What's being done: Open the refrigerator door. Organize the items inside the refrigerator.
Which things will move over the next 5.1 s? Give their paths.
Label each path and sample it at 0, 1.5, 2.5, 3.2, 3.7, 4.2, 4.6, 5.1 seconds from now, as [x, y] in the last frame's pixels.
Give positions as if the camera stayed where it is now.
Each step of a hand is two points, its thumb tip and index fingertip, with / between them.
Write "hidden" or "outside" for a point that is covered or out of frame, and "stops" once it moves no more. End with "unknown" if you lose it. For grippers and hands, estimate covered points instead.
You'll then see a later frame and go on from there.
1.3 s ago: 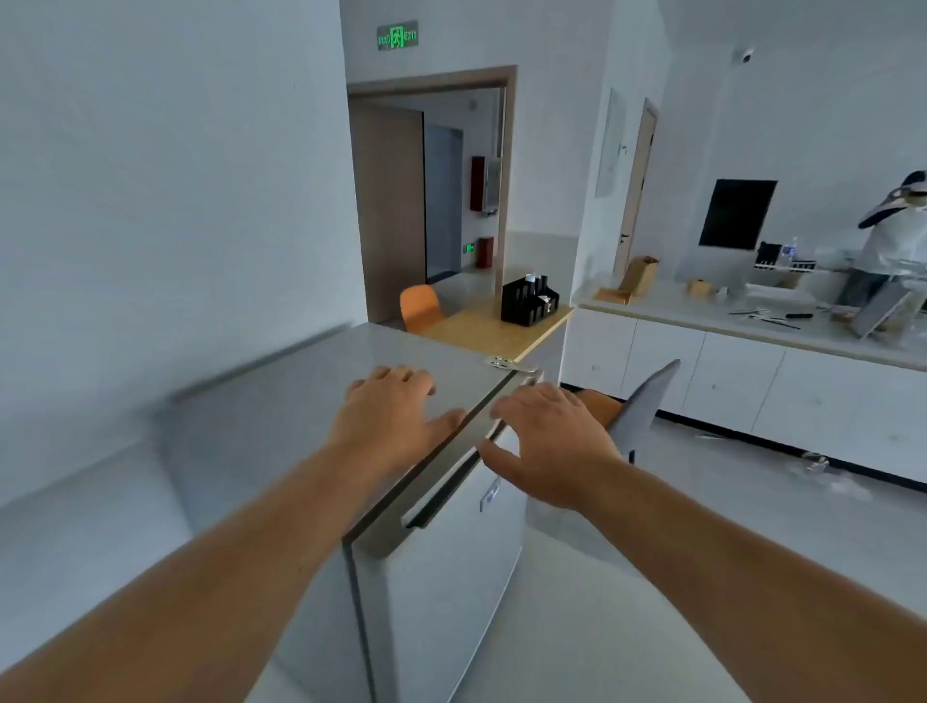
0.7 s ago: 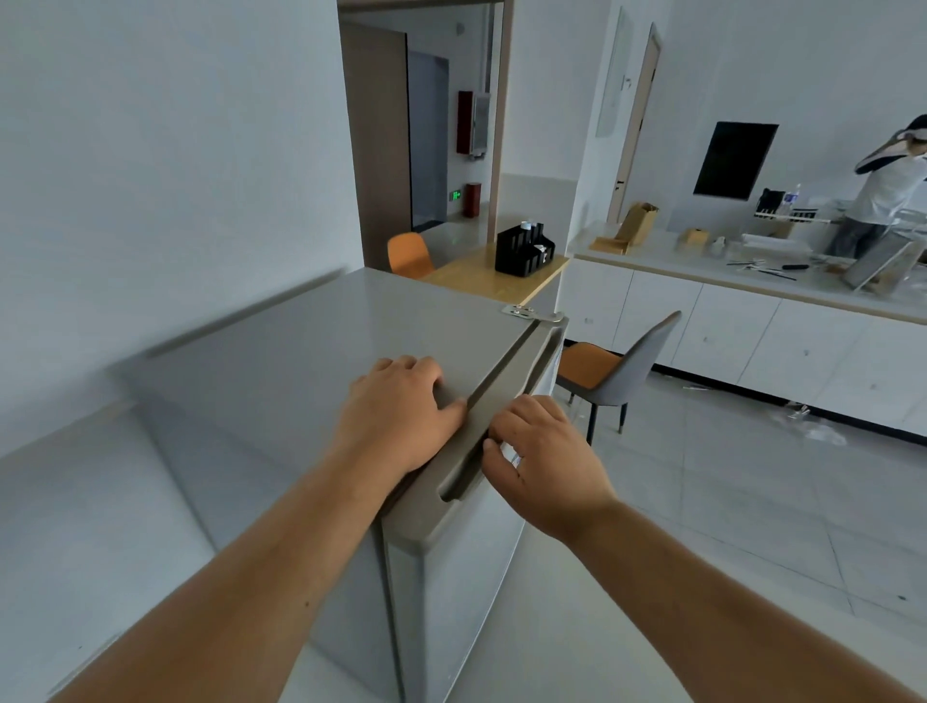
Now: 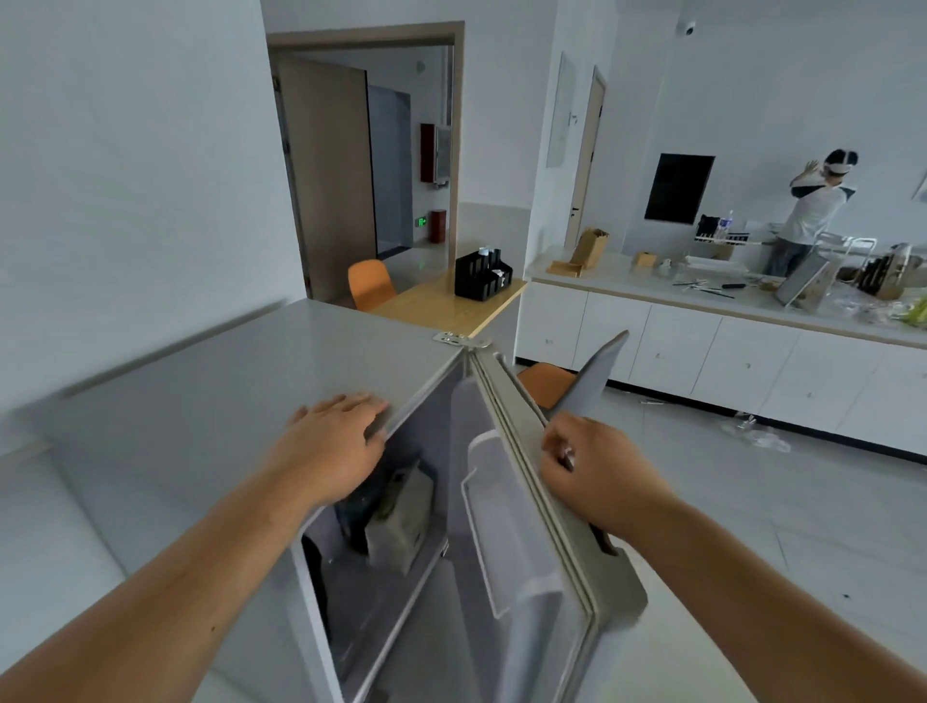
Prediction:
grey mini fridge door: [529, 558] [587, 503] [579, 484] [604, 473] stops
white and yellow milk carton: [401, 519] [401, 519] [401, 519] [401, 519] [405, 500] [396, 480] [403, 477] [403, 477]
clear bottle with teal lid: [356, 515] [356, 515] [356, 515] [356, 515] [356, 515] [356, 515] [366, 495] [362, 507]
left hand: [382, 428]/[383, 390] [400, 451]/[386, 386] [387, 458]/[379, 395] [442, 551]/[429, 533] [418, 536]/[387, 522] [391, 513]/[388, 513] [355, 489]/[359, 497] [386, 557]/[393, 572]
right hand: [547, 453]/[547, 457] [653, 457]/[644, 394] [640, 441]/[646, 372] [489, 516]/[490, 519] [402, 505]/[400, 502] [398, 469]/[404, 441] [358, 507]/[365, 461] [388, 570]/[397, 521]

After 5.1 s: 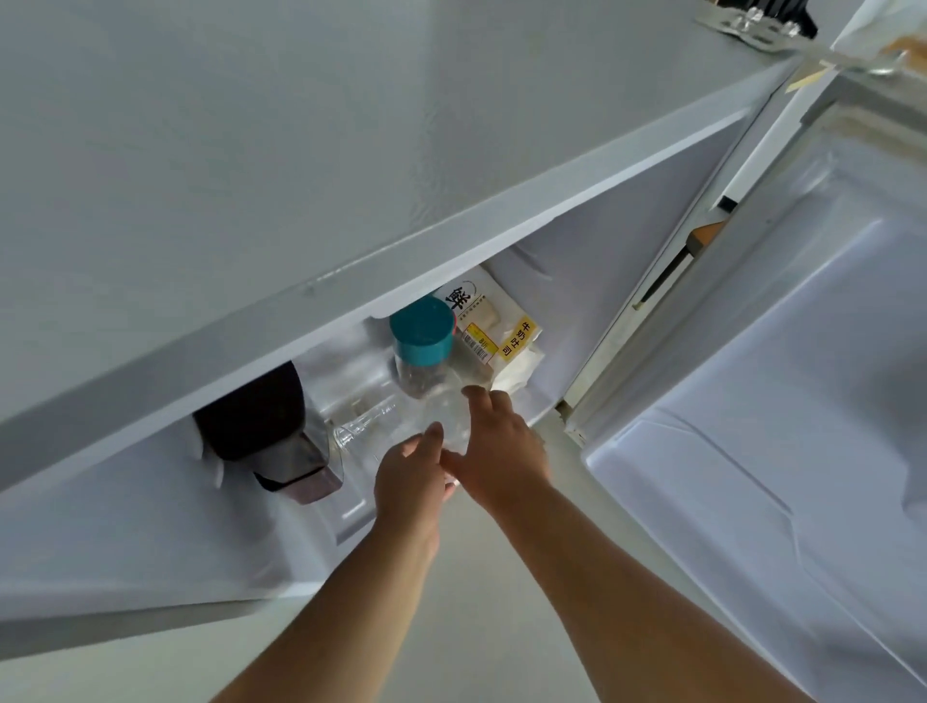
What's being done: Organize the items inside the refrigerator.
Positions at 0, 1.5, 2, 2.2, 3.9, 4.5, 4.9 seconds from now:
clear plastic cup: [365, 416] [379, 430] [440, 412] [403, 422] [437, 414] stops
container with dark brown lid: [261, 423] [261, 423] [261, 423] [261, 423] [356, 398] [380, 379] [385, 388]
container with dark brown lid: [306, 483] [306, 483] [306, 483] [306, 483] [306, 483] [306, 483] [280, 441]
left hand: [436, 428]/[441, 444] [377, 461]/[361, 443] [429, 429]/[453, 416] [382, 438]/[401, 435] [365, 513]/[365, 497] [410, 461]/[380, 434] unknown
right hand: [433, 445]/[469, 385] [393, 467]/[405, 387] [437, 422]/[449, 372] [400, 435]/[410, 375] [365, 462]/[339, 434] [387, 446]/[355, 394] [318, 487]/[273, 445]

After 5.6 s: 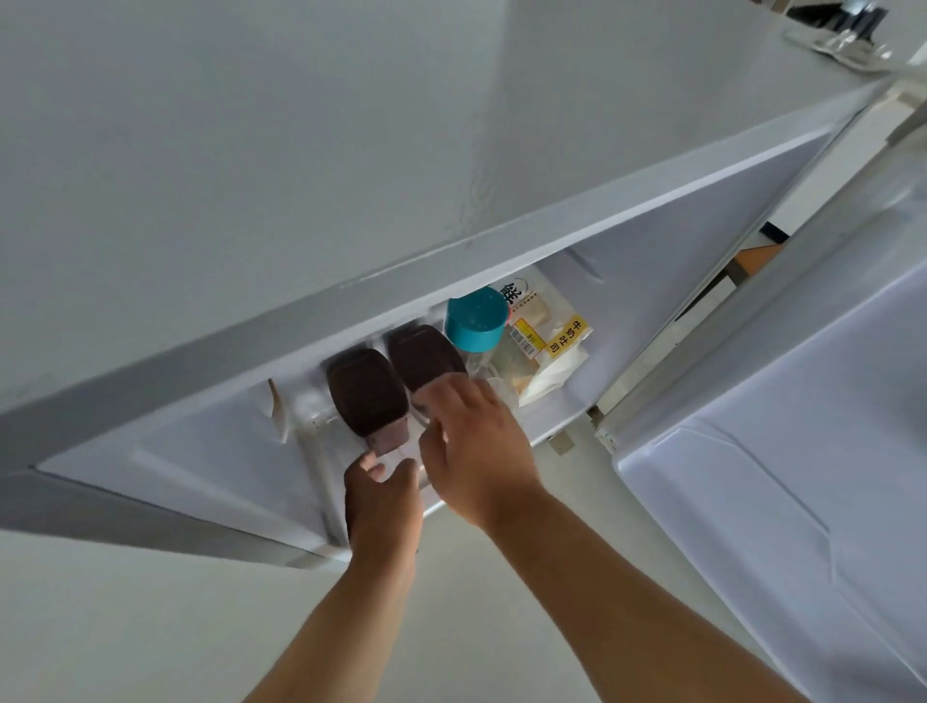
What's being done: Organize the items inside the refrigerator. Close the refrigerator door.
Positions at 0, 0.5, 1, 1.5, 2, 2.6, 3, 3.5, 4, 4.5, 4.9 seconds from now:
grey mini fridge door: [826, 442] [826, 442] [826, 442] [826, 442] [826, 442] [826, 442] [826, 442] [826, 442] [826, 442] [826, 442] outside
clear plastic cup: [497, 391] [494, 414] [524, 545] outside outside [197, 624] [165, 651] hidden hidden hidden hidden
left hand: [415, 458]/[403, 452] [468, 389]/[468, 402] [499, 492]/[480, 480] outside [176, 648]/[206, 637] [218, 587]/[216, 575] [294, 679]/[292, 672] outside/[705, 530] unknown
right hand: [431, 421]/[413, 397] [511, 373]/[518, 401] [539, 471]/[534, 495] outside [242, 623]/[270, 635] [243, 588]/[307, 573] [356, 635]/[407, 605] outside unknown

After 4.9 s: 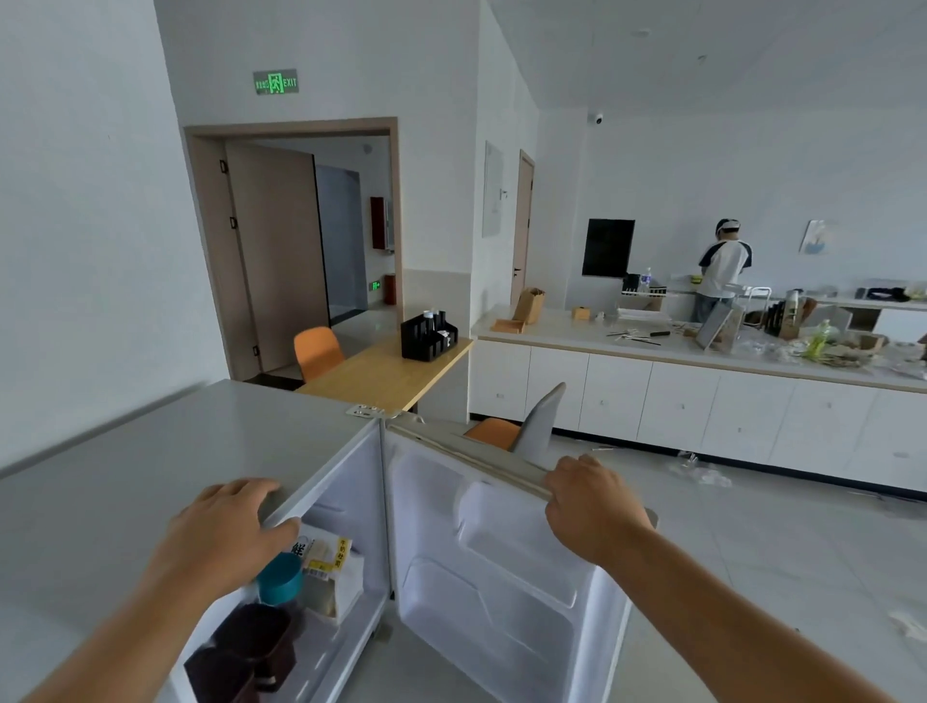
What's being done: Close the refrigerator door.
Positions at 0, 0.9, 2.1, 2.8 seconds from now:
grey mini fridge door: [500, 565] [428, 597] [341, 631] [335, 626]
left hand: [296, 515]/[272, 481] [290, 521]/[276, 488] [275, 496]/[278, 489] [276, 495]/[276, 495]
right hand: [561, 495]/[551, 498] [416, 555]/[396, 537] [259, 575]/[263, 550] [248, 568]/[261, 552]

